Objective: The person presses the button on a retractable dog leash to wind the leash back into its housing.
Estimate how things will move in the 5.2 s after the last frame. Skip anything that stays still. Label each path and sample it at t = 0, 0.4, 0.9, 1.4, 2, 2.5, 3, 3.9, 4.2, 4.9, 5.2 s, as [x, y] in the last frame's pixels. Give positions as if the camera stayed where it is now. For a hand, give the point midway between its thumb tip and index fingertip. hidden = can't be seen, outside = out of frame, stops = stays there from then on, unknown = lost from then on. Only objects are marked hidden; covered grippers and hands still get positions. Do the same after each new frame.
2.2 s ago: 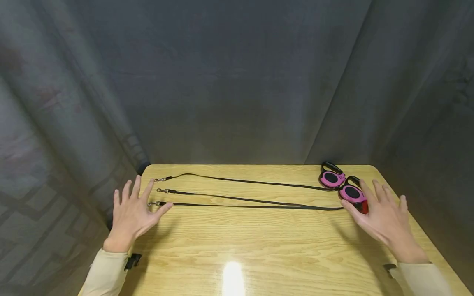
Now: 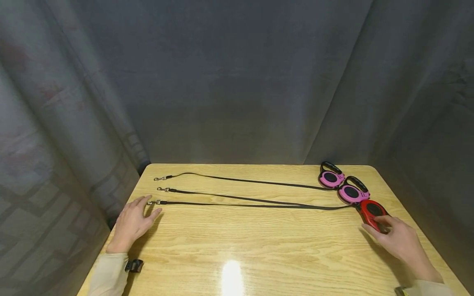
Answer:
red retractable dog leash: [373, 213] [373, 212] [374, 213] [374, 213] [376, 214] [375, 213] [375, 212] [373, 209] [380, 207] [377, 204] [374, 208]
left hand: [156, 204] [157, 205] [157, 205] [154, 211] [153, 215] [154, 214] [150, 211] [140, 199] [130, 196] stops
right hand: [375, 225] [378, 226] [379, 231] [379, 234] [380, 232] [382, 229] [383, 225] [388, 223] [399, 221] [398, 212] [397, 210]

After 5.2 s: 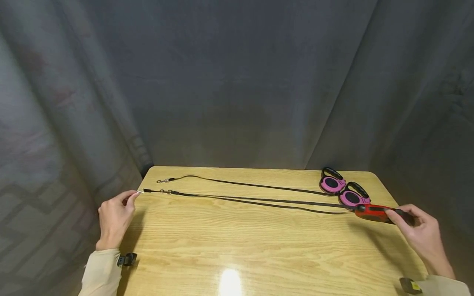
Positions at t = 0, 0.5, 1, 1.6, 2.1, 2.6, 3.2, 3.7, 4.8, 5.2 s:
red retractable dog leash: [374, 213] [365, 212] [358, 211] [351, 211] [343, 213] [335, 212] [331, 211] [326, 211] [311, 213] [304, 213]
left hand: [135, 195] [146, 195] [152, 196] [159, 198] [165, 202] [167, 206] [172, 202] [176, 203] [186, 208] [188, 210]
right hand: [397, 216] [387, 211] [379, 209] [371, 209] [362, 210] [354, 210] [349, 209] [345, 210] [327, 213] [319, 214]

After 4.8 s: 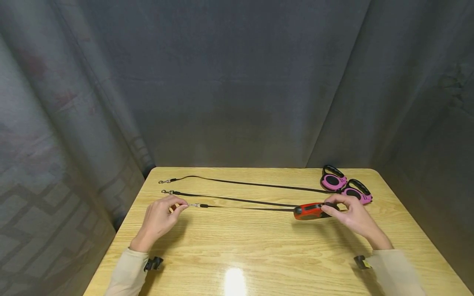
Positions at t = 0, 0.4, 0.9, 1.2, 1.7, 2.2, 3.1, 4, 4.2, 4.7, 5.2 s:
red retractable dog leash: [311, 211] [304, 211] [297, 213] [294, 213] [290, 214] [285, 214] [277, 214] [269, 216] [268, 217] [264, 216] [263, 217]
left hand: [187, 208] [190, 210] [194, 213] [197, 212] [200, 213] [202, 215] [213, 216] [218, 218] [219, 219] [222, 219] [225, 219]
right hand: [328, 211] [319, 211] [313, 214] [309, 215] [306, 215] [300, 216] [291, 216] [283, 218] [281, 219] [278, 219] [276, 219]

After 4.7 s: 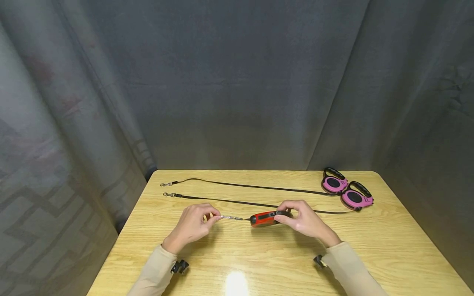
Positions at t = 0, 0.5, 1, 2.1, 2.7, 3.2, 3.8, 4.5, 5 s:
red retractable dog leash: [265, 218] [263, 219] [262, 219] [245, 222] [232, 224] [224, 225] stops
left hand: [223, 221] [226, 221] [227, 222] [238, 224] [226, 223] [223, 229] [219, 230] [206, 215] [197, 214]
right hand: [279, 220] [277, 220] [275, 220] [256, 225] [248, 224] [240, 228] [238, 226] [250, 221] [268, 218]

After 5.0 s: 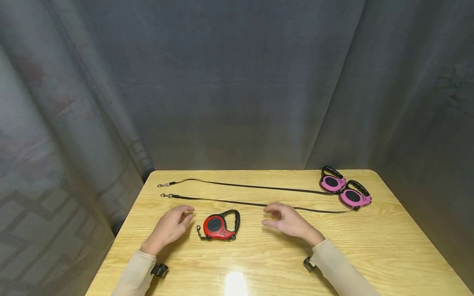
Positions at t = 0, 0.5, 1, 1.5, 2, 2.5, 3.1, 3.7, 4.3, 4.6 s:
left hand: [194, 215] [186, 216] [180, 213] [174, 211] [171, 206] [172, 201] [171, 203] [164, 206] [159, 211] [159, 211]
right hand: [265, 219] [288, 217] [308, 214] [319, 213] [329, 211] [341, 207] [360, 203] [369, 209] [364, 213] [363, 213]

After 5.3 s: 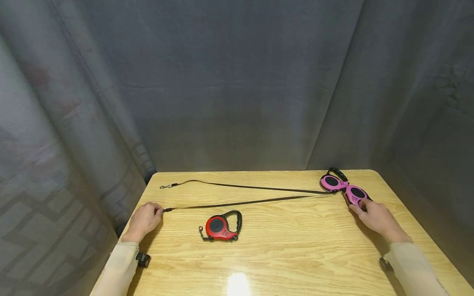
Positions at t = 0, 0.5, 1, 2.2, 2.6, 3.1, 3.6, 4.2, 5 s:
pink retractable dog leash: [358, 195] [358, 194] [358, 195] [357, 196] [353, 200] [349, 202] [345, 203] [341, 204] [336, 203]
left hand: [161, 213] [162, 210] [158, 210] [154, 201] [157, 201] [160, 203] [160, 201] [163, 202] [165, 203]
right hand: [362, 211] [365, 206] [369, 202] [373, 202] [370, 202] [366, 203] [361, 202] [355, 202] [349, 202]

